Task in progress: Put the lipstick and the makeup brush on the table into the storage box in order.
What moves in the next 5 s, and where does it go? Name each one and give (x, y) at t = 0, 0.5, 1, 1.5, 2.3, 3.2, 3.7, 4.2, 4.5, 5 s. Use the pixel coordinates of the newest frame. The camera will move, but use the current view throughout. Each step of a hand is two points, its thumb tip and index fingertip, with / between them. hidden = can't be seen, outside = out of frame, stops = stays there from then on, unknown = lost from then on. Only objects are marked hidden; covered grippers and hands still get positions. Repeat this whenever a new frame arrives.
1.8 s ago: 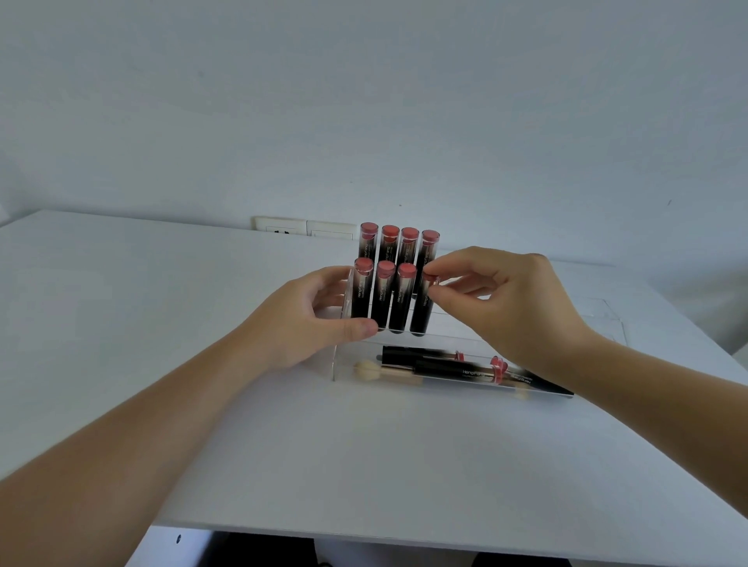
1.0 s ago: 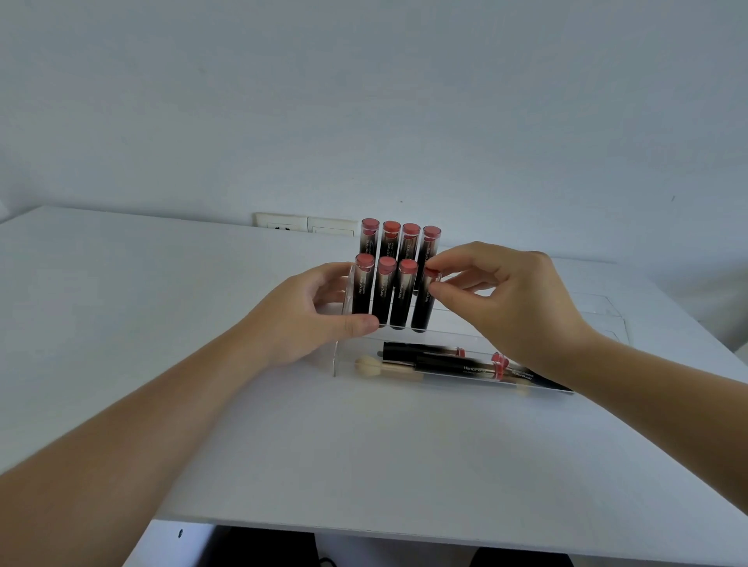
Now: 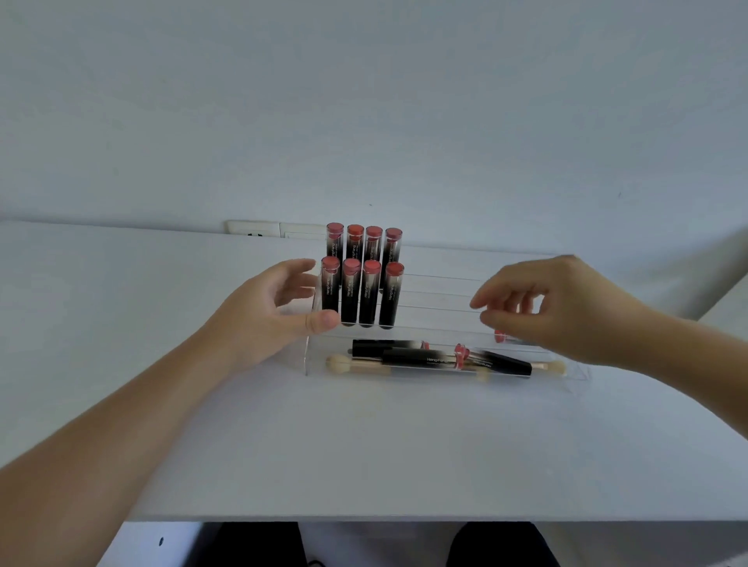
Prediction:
black lipstick with pink-red top: (390, 347) (390, 347) hidden hidden (329, 331) stops
black lipstick with pink-red top: (423, 359) (424, 358) (472, 339) (476, 340) (391, 316) (352, 334) (350, 333) stops
left hand: (337, 321)/(320, 268) (380, 352)/(383, 340) (420, 332)/(442, 331) (393, 336)/(422, 347) (324, 314)/(336, 296) (320, 323)/(328, 298) (319, 319)/(329, 295) (319, 333)/(328, 298) stops
right hand: (483, 318)/(476, 317) (439, 362)/(445, 354) (488, 329)/(493, 320) (488, 334)/(491, 323) (402, 306)/(395, 288) (359, 320)/(352, 314) (355, 314)/(348, 303) (345, 328)/(339, 299) (348, 328)/(343, 294) (352, 328)/(348, 292)

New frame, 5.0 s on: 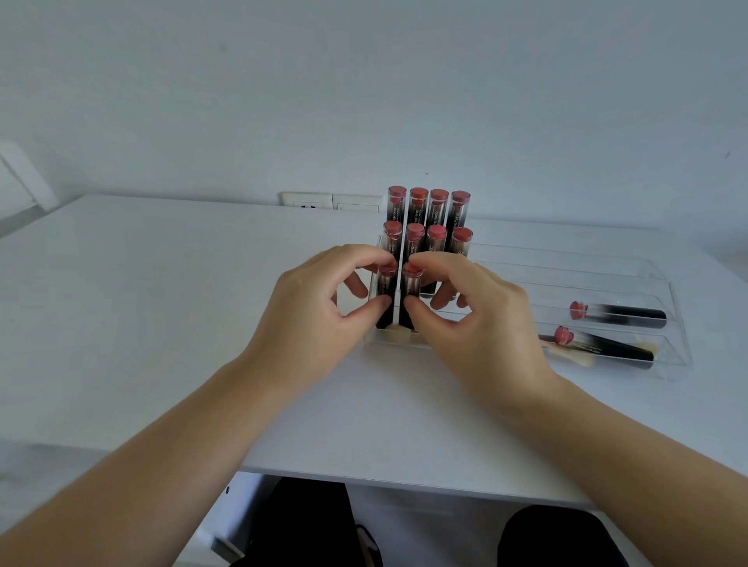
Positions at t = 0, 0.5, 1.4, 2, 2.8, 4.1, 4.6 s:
black lipstick with pink-red top: (604, 347) (604, 347) (604, 347) (604, 347) (604, 347) (634, 347) (631, 342)
left hand: (377, 300)/(388, 261) (379, 300)/(385, 258) (386, 301)/(388, 255) (389, 305)/(385, 254) (393, 297)/(353, 270) (506, 340)/(486, 324) (503, 350)/(481, 321)
right hand: (415, 297)/(411, 258) (414, 297)/(411, 260) (413, 295)/(412, 263) (409, 298)/(414, 263) (574, 303)/(565, 311) (589, 340)/(548, 347) (595, 339)/(565, 330)

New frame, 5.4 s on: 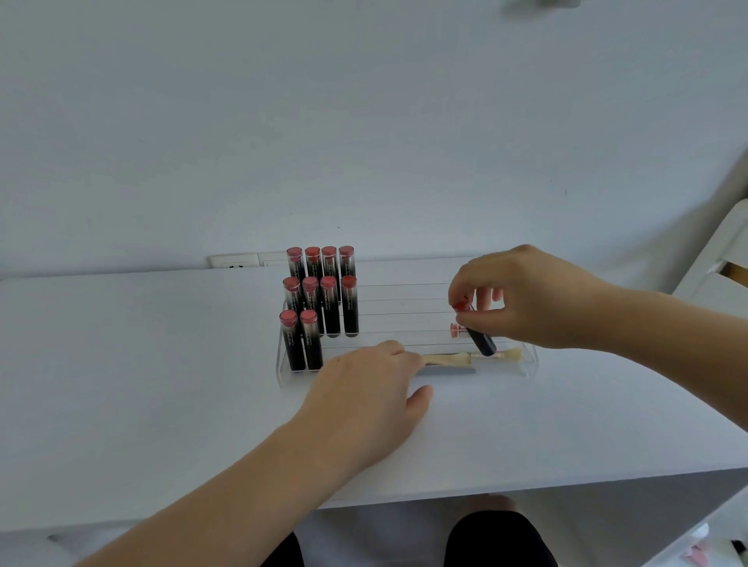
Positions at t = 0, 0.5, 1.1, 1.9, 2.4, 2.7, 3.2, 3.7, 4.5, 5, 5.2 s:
black lipstick with pink-red top: (477, 331) (458, 325) (407, 308) (335, 341) stops
gray makeup brush with round fluffy head: (415, 368) (436, 369) stops
left hand: (431, 371)/(425, 350) (433, 373)/(419, 351) (395, 367)/(396, 369) (310, 386)/(306, 285) (308, 390)/(306, 286) (307, 390)/(306, 287) (308, 389)/(307, 287) (308, 390)/(308, 287) (309, 389)/(307, 287) (309, 388)/(301, 281) unknown
right hand: (457, 317)/(459, 313) (443, 307)/(446, 303) (400, 286)/(407, 282) (327, 332)/(331, 319) (339, 338)/(332, 315) (338, 341)/(330, 315) (338, 340)/(329, 313) (338, 342)/(331, 316) (336, 340)/(331, 311) (471, 304)/(437, 323) (473, 310)/(441, 340)

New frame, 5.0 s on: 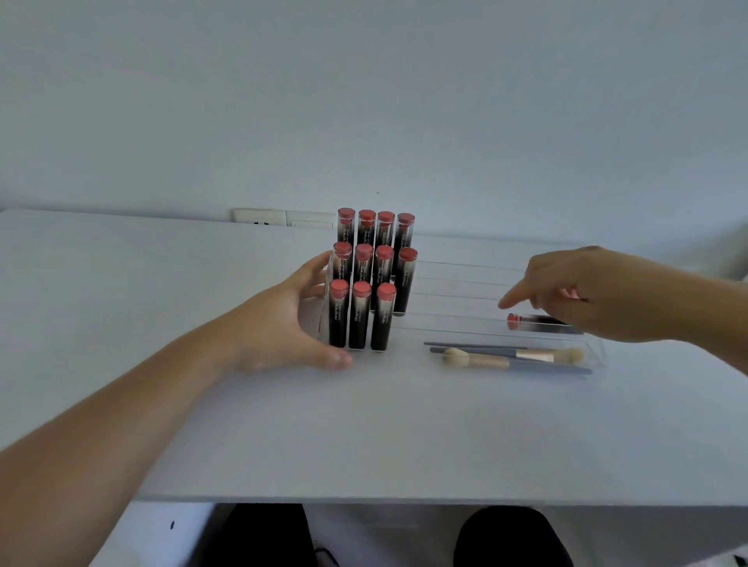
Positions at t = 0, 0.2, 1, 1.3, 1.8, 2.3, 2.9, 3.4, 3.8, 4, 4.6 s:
black lipstick with pink-red top: (546, 324) (544, 322) (514, 277) (448, 308) (417, 322) (418, 322) (407, 322) stops
right hand: (537, 293)/(499, 311) (538, 301)/(500, 330) (528, 258)/(527, 237) (463, 291)/(462, 276) (432, 310)/(422, 299) (431, 307)/(425, 299) (422, 306)/(416, 300) (417, 305)/(411, 298) stops

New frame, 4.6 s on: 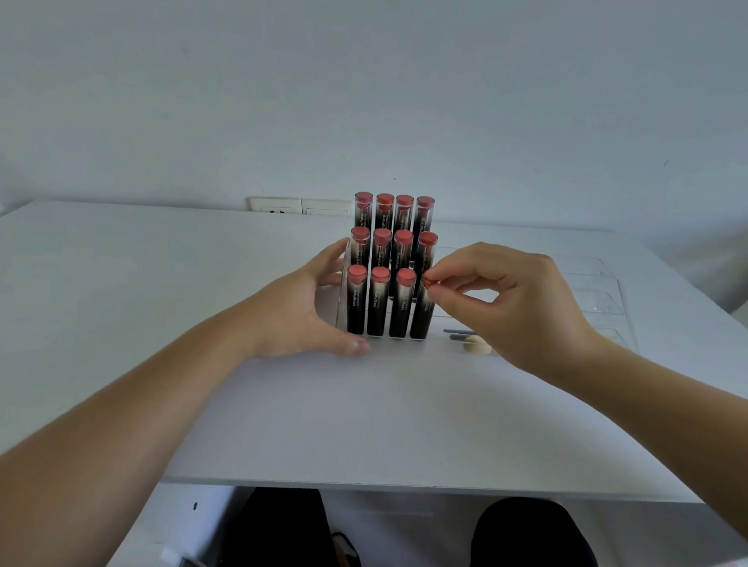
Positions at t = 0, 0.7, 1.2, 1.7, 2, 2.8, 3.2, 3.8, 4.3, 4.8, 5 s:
gray makeup brush with round fluffy head: (484, 346) (484, 346) (484, 346) (484, 346) (548, 345) (547, 342) (543, 336) (543, 277) (545, 292) (589, 233) (603, 208)
gray makeup brush with wide rose-gold ferrule: (535, 340) (535, 340) (535, 340) (535, 340) (535, 341) (543, 343) (541, 334) (537, 275) (527, 311) stops
slim gray makeup brush: (526, 336) (526, 336) (526, 336) (526, 336) (533, 346) (535, 355) stops
right hand: (436, 290)/(431, 285) (486, 275)/(485, 271) (555, 348)/(531, 330) (546, 356)/(541, 345) (536, 349)/(532, 340) (537, 344)/(544, 354) (545, 339)/(562, 349) (543, 283)/(531, 288) (550, 289)/(535, 298) (617, 233)/(607, 227) (619, 205)/(613, 195)

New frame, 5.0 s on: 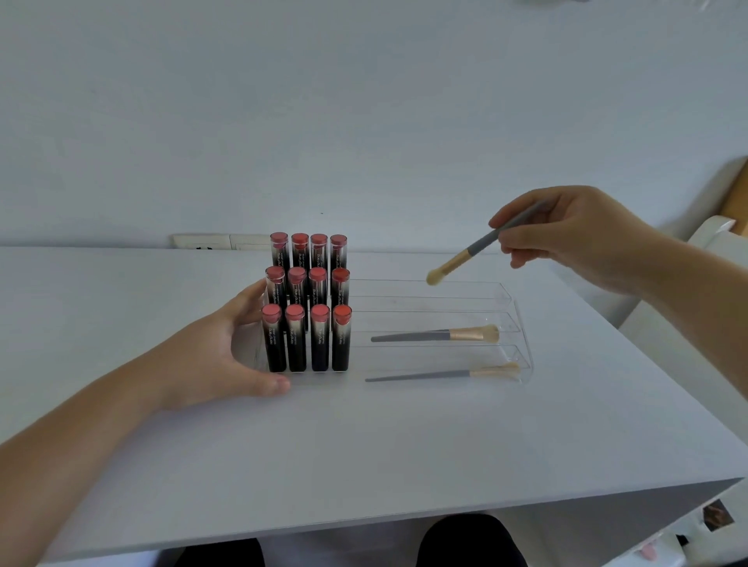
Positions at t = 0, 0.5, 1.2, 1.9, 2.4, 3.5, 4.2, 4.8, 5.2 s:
gray makeup brush with round fluffy head: (485, 242) (443, 263) (410, 333) (429, 331) (443, 328) stops
gray makeup brush with wide rose-gold ferrule: (436, 336) (436, 336) (412, 332) (425, 284) (437, 235) (443, 301) stops
right hand: (501, 238)/(494, 231) (427, 276)/(435, 284) (407, 327)/(408, 337) (408, 282)/(409, 288) (427, 209)/(423, 213) (467, 270)/(449, 275) (494, 318)/(478, 294) (479, 336)/(466, 321) (461, 361)/(467, 363)

